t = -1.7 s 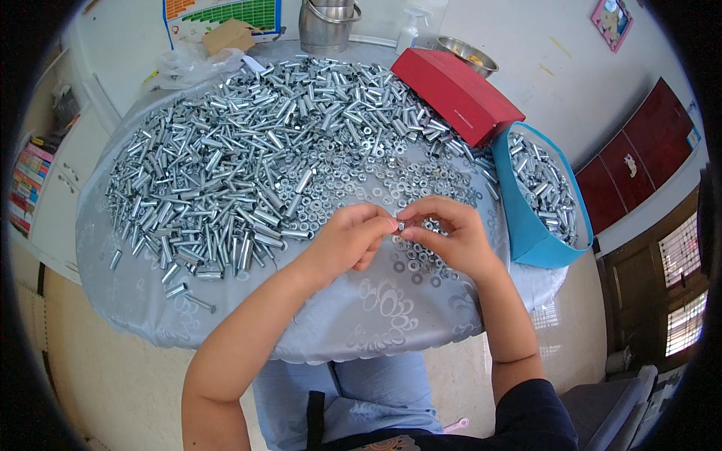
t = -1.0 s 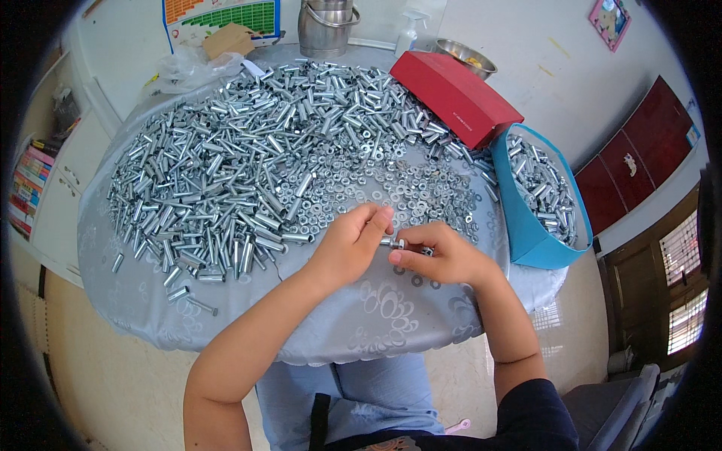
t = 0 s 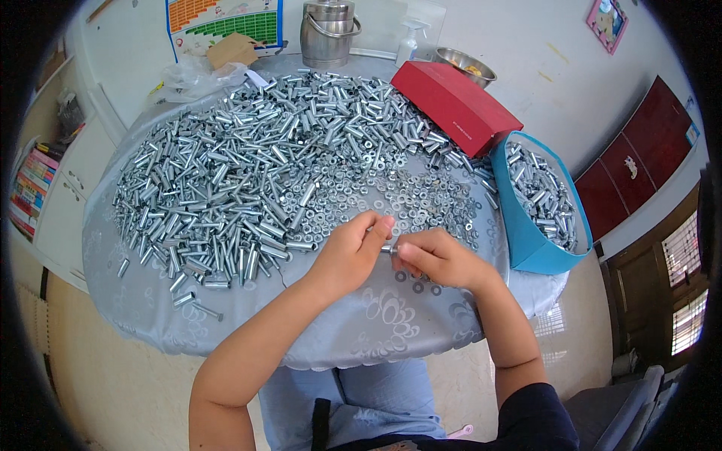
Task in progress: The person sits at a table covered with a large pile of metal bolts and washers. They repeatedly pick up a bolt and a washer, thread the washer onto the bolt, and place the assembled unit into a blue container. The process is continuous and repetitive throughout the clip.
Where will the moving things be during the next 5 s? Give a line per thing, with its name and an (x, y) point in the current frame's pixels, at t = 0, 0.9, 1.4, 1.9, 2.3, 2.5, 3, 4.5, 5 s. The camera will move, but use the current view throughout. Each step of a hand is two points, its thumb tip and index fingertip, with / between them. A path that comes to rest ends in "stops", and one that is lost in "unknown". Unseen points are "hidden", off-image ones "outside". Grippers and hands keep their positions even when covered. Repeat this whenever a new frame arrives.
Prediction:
silver sleeve bolt with nut: (388, 249) (385, 244) (387, 245) (390, 253) (388, 249) (392, 249) (491, 155) hidden hidden
left hand: (388, 222)/(386, 237) (383, 220)/(381, 229) (385, 221)/(382, 231) (392, 228)/(389, 236) (391, 224)/(387, 231) (391, 225)/(386, 231) (371, 206)/(368, 212) (281, 184)/(281, 180) (270, 215)/(279, 206)
right hand: (397, 262)/(401, 264) (393, 253)/(399, 253) (395, 255)/(402, 262) (394, 260)/(400, 271) (393, 260)/(391, 258) (389, 261)/(389, 257) (512, 171)/(482, 175) (482, 212)/(482, 201) (445, 200)/(449, 184)

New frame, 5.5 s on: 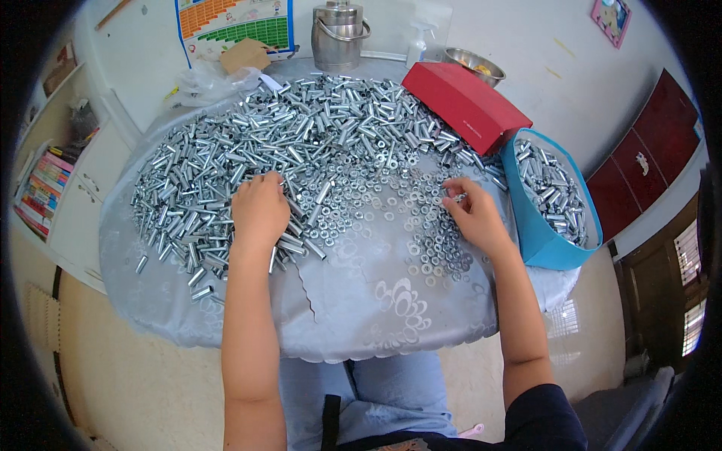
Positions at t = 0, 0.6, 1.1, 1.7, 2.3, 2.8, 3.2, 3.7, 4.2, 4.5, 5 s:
silver sleeve bolt: hidden hidden (374, 198) (395, 214) (408, 214) (385, 195) stops
left hand: (277, 188)/(276, 182) (286, 185)/(280, 176) (362, 185)/(364, 180) (390, 204)/(391, 194) (408, 218)/(406, 219) (372, 191)/(378, 198) stops
right hand: (447, 203)/(449, 188) (441, 207)/(441, 191) (429, 219)/(427, 201) (415, 227)/(411, 211) (415, 228)/(418, 202) (429, 214)/(436, 181) (419, 229)/(414, 219) (412, 236)/(415, 223) (423, 275)/(413, 258) (424, 277)/(418, 267) (420, 277)/(418, 265)

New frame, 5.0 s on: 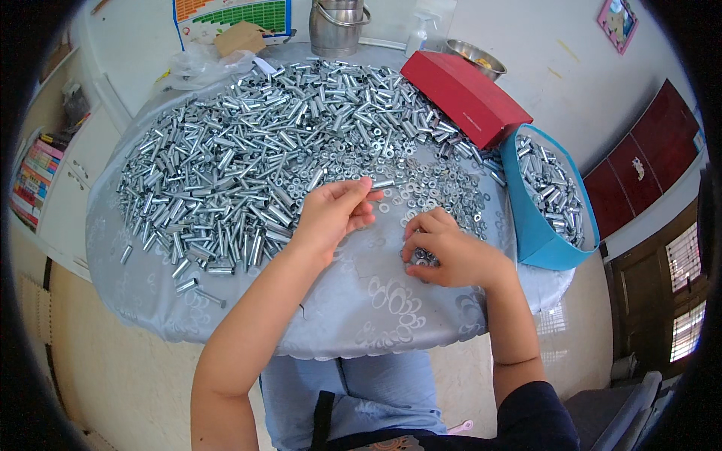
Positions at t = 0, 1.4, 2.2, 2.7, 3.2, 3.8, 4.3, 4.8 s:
silver sleeve bolt: (381, 185) (401, 207) (388, 217) (373, 204) (364, 199) (395, 223) stops
left hand: (368, 180)/(372, 191) (384, 197)/(388, 207) (385, 187)/(394, 218) (367, 177)/(354, 222) (360, 178)/(346, 218) (391, 203)/(370, 237) stops
right hand: (415, 273)/(413, 260) (426, 207)/(423, 196) (410, 226)/(409, 214) (403, 242)/(404, 225) (411, 260)/(406, 246) (416, 227)/(416, 216) (412, 229)/(413, 218) (410, 240)/(409, 222)

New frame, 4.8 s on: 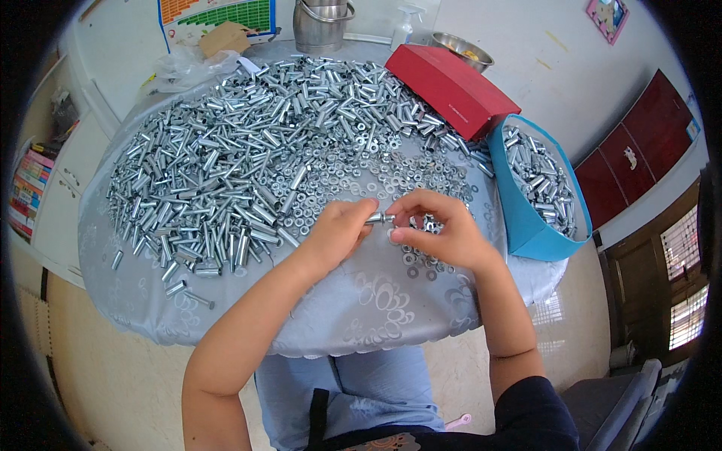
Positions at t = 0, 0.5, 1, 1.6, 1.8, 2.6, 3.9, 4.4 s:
silver sleeve bolt: (376, 219) (372, 213) (371, 213) (372, 213) (373, 215) (379, 218) (393, 233) (379, 219)
small silver hex nut: hidden hidden hidden hidden hidden (393, 217) (404, 235) (391, 220)
left hand: (374, 199)/(358, 231) (370, 196)/(346, 228) (370, 198)/(349, 225) (369, 196)/(352, 226) (370, 198)/(353, 227) (372, 200)/(363, 238) (385, 211)/(365, 246) (371, 200)/(354, 237)
right hand: (396, 235)/(394, 216) (432, 240)/(422, 229) (422, 254)/(408, 245) (417, 250)/(406, 242) (413, 250)/(404, 241) (395, 228)/(394, 209) (392, 217)/(398, 234) (396, 247)/(390, 244)

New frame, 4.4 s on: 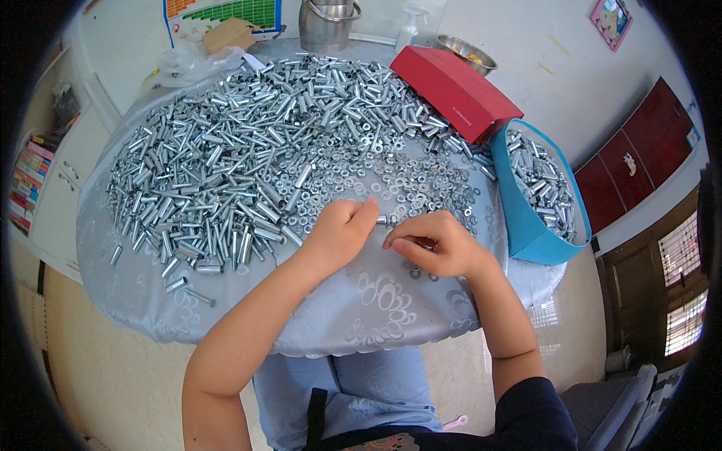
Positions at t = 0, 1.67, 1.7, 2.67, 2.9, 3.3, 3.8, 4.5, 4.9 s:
left hand: (375, 201)/(357, 237) (376, 209)/(359, 240) (375, 208)/(358, 240) (362, 173)/(365, 218) (358, 171)/(359, 213) (311, 148)/(322, 169) (273, 153)/(272, 151) (267, 168)/(260, 162) (295, 154)/(291, 143)
right hand: (398, 248)/(393, 244) (392, 230)/(400, 233) (392, 227)/(399, 230) (550, 156)/(522, 140) (483, 163)/(482, 152) (480, 186)/(483, 165) (479, 197)/(480, 188) (431, 186)/(434, 172) (411, 200)/(414, 184)

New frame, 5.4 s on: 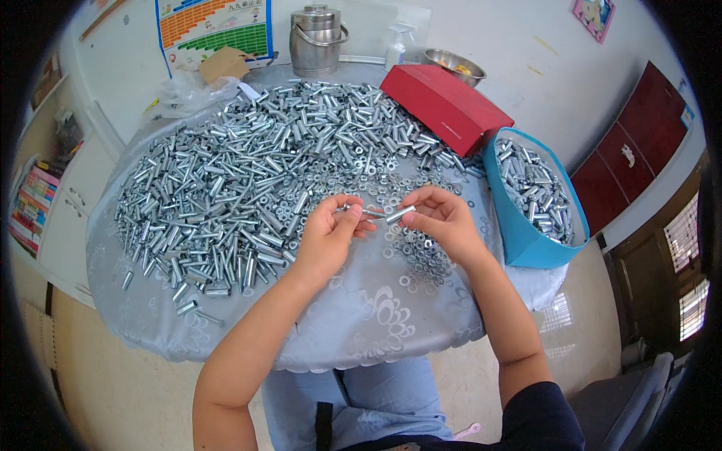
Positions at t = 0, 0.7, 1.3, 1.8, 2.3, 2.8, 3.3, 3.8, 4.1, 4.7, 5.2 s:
silver sleeve bolt: (368, 213) (389, 220) (400, 221) (392, 224) (371, 218) (366, 217) (378, 229) (383, 230) (382, 229) (363, 224) (364, 226)
left hand: (358, 205)/(363, 202) (378, 220)/(379, 226) (387, 224)/(390, 255) (377, 212)/(400, 235) (358, 198)/(347, 237) (353, 200)/(344, 237) (367, 208)/(357, 243) (375, 211)/(361, 248) (374, 211)/(357, 247) (360, 211)/(340, 240) (362, 215)/(341, 243)
right hand: (406, 217)/(406, 201) (395, 227)/(396, 214) (413, 211)/(402, 205) (405, 222)/(403, 210) (397, 232)/(393, 216) (395, 255)/(394, 244) (399, 227)/(399, 219) (404, 223)/(404, 215) (403, 225)/(407, 221) (398, 232)/(397, 222) (396, 251)/(397, 240)

